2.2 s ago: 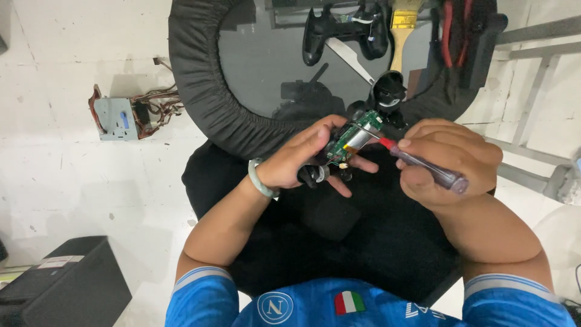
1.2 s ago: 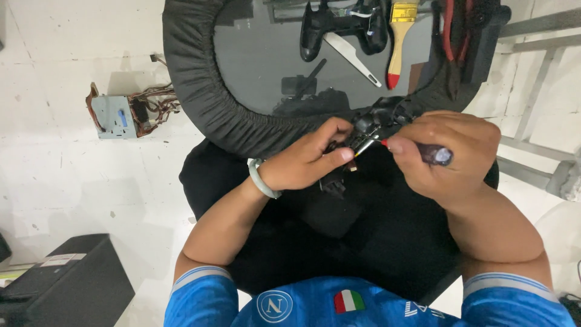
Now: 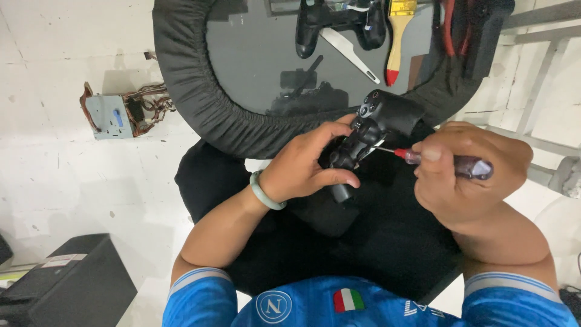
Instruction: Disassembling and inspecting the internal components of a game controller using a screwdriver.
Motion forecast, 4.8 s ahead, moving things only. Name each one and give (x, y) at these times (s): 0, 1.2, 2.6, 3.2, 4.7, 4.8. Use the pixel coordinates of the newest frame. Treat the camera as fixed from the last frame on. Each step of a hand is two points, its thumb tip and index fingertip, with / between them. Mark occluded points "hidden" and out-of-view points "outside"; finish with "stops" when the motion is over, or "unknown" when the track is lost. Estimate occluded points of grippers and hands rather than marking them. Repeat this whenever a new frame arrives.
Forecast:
black game controller with exposed green circuit board: (361, 142) (333, 106) (351, 123) (347, 127) (342, 112) (347, 119)
screwdriver with clear purple and red handle: (427, 160) (428, 169) (390, 175) (390, 164) (351, 182) (354, 186)
left hand: (353, 185)/(354, 132) (308, 134)/(325, 108) (319, 144)/(346, 123) (315, 132)/(338, 136) (342, 146)/(331, 110) (348, 152)/(343, 115)
right hand: (431, 140)/(419, 153) (480, 188)/(432, 158) (384, 179)/(380, 162) (411, 168)/(385, 153) (335, 199)/(342, 190) (337, 198)/(345, 191)

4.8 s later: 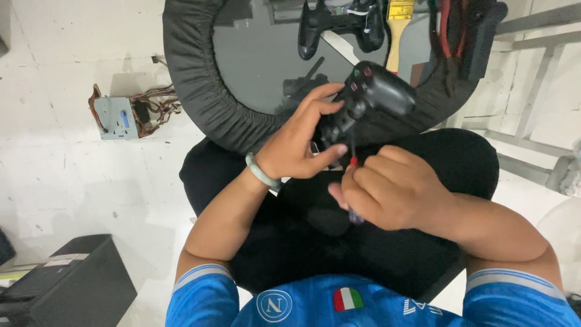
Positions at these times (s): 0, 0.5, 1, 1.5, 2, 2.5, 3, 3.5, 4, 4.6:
black game controller with exposed green circuit board: (347, 114) (339, 99) (340, 103) (343, 103) (339, 98) (331, 92) (331, 96) (337, 103) (341, 103) (328, 100)
screwdriver with clear purple and red handle: (353, 176) (375, 164) (378, 166) (377, 161) (386, 132) (375, 139) (359, 160) (352, 180) (349, 182) (341, 179)
left hand: (347, 146)/(342, 109) (330, 131)/(322, 102) (323, 135)/(330, 104) (330, 135)/(333, 102) (327, 128)/(330, 94) (303, 116)/(324, 91) (302, 121)/(329, 103) (316, 132)/(329, 107) (329, 136)/(330, 102) (322, 136)/(318, 99)
right hand: (336, 188)/(344, 182) (360, 181)/(364, 151) (372, 191)/(374, 159) (372, 174)/(376, 153) (398, 137)/(387, 121) (396, 147)/(379, 127) (357, 179)/(355, 151) (343, 207)/(349, 178) (336, 207)/(347, 188) (327, 203)/(337, 189)

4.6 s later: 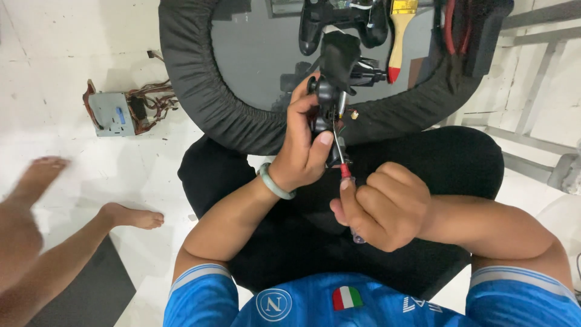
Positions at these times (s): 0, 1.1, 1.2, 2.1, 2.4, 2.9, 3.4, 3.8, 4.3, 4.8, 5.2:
black game controller with exposed green circuit board: (333, 98) (313, 93) (314, 92) (300, 87) (298, 87) (308, 91) (301, 82) (307, 97) (319, 100) (316, 97) (322, 109)
screwdriver with clear purple and red handle: (347, 180) (367, 154) (376, 145) (323, 171) (339, 164) (344, 169) (348, 167) (358, 169) (381, 172) (376, 173) (345, 187)
left hand: (327, 135)/(323, 97) (315, 121)/(308, 93) (315, 123)/(306, 94) (308, 120)/(291, 89) (305, 121)/(289, 89) (314, 124)/(299, 93) (291, 126)/(294, 88) (300, 128)/(307, 86) (305, 137)/(309, 90) (310, 135)/(308, 71) (314, 148)/(323, 90)
right hand: (332, 205)/(343, 190) (368, 168)/(351, 152) (388, 149)/(365, 141) (317, 177)/(310, 171) (334, 189)/(330, 177) (343, 182)/(335, 182) (348, 192)/(343, 184) (356, 183)/(350, 183) (385, 188)/(371, 183) (379, 200)/(366, 187) (337, 193)/(343, 181)

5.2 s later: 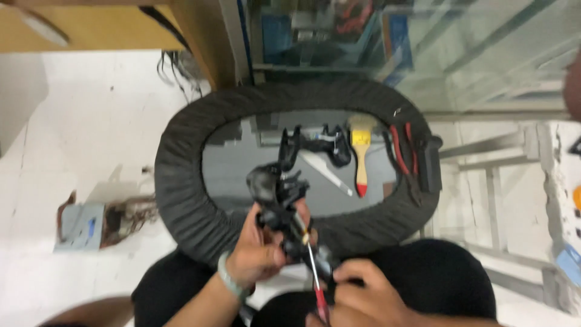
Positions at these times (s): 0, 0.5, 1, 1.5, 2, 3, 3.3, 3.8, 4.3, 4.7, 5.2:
black game controller with exposed green circuit board: (290, 218) (286, 220) (284, 208) (286, 217) (288, 219) (279, 230) (283, 233) (286, 221) (289, 223) (282, 186) (287, 193)
screwdriver with clear purple and red handle: (322, 307) (370, 287) (391, 217) (357, 237) (348, 237) (365, 214) (374, 211) (375, 204) (377, 204) (377, 213) (354, 232)
left hand: (282, 258)/(291, 202) (273, 255)/(294, 205) (260, 234)/(295, 216) (272, 236)/(309, 227) (276, 238)/(317, 228) (272, 252)/(314, 221) (276, 257)/(324, 199) (277, 242)/(324, 192) (281, 236)/(305, 194) (267, 201)/(288, 189) (287, 206)/(293, 186)
right hand: (314, 316)/(319, 299) (383, 322)/(354, 295) (365, 266)/(340, 243) (307, 254)/(312, 253) (312, 252)/(308, 256) (316, 253)/(337, 244) (317, 243)/(337, 235) (323, 243)/(350, 229) (344, 241)/(351, 221) (359, 188)/(343, 180) (319, 207)/(314, 207)

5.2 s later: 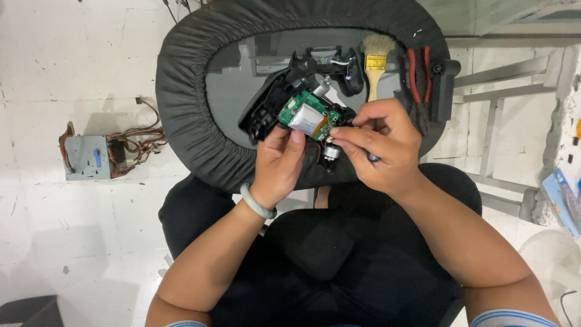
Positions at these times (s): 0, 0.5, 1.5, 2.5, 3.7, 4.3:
black game controller with exposed green circuit board: (303, 117) (299, 136) (307, 136) (307, 124) (307, 131) (310, 133)
screwdriver with clear purple and red handle: (372, 154) (380, 163) (379, 158) (382, 142) (389, 146) (388, 154)
left hand: (302, 131)/(307, 111) (307, 142)/(302, 118) (317, 150)/(312, 123) (293, 141)/(306, 123) (288, 140)/(309, 138) (287, 142)/(307, 140)
right hand: (338, 131)/(333, 130) (346, 138)/(344, 136) (356, 143)/(359, 137) (349, 141)/(345, 136) (363, 144)/(355, 136) (353, 147)/(347, 146)

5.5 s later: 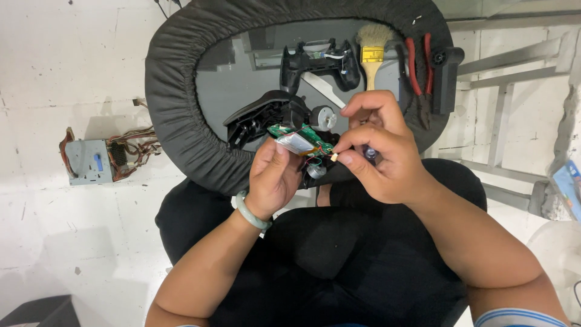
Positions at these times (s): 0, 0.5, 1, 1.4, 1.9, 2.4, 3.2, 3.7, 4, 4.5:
black game controller with exposed green circuit board: (292, 138) (295, 135) (298, 138) (291, 143) (292, 151) (295, 154) (292, 165) (302, 195) (298, 197) (300, 134)
screwdriver with clear purple and red handle: (369, 152) (372, 145) (373, 142) (370, 154) (372, 155) (370, 156) (360, 169) (369, 197) (373, 197) (369, 153)
left hand: (283, 146)/(302, 131) (300, 151)/(309, 132) (305, 155)/(307, 132) (295, 158)/(305, 140) (299, 167)/(314, 145) (306, 167)/(327, 146) (308, 175)/(325, 147) (317, 198)/(312, 171) (297, 213)/(309, 168) (301, 155)/(300, 139)
right hand: (343, 150)/(337, 149) (345, 135)/(343, 135) (346, 132)/(344, 134) (343, 149)/(339, 149) (346, 143)/(348, 143) (342, 142)/(343, 139) (335, 150)/(338, 150) (349, 168)/(347, 177) (351, 170)/(346, 177) (328, 142)/(337, 122)

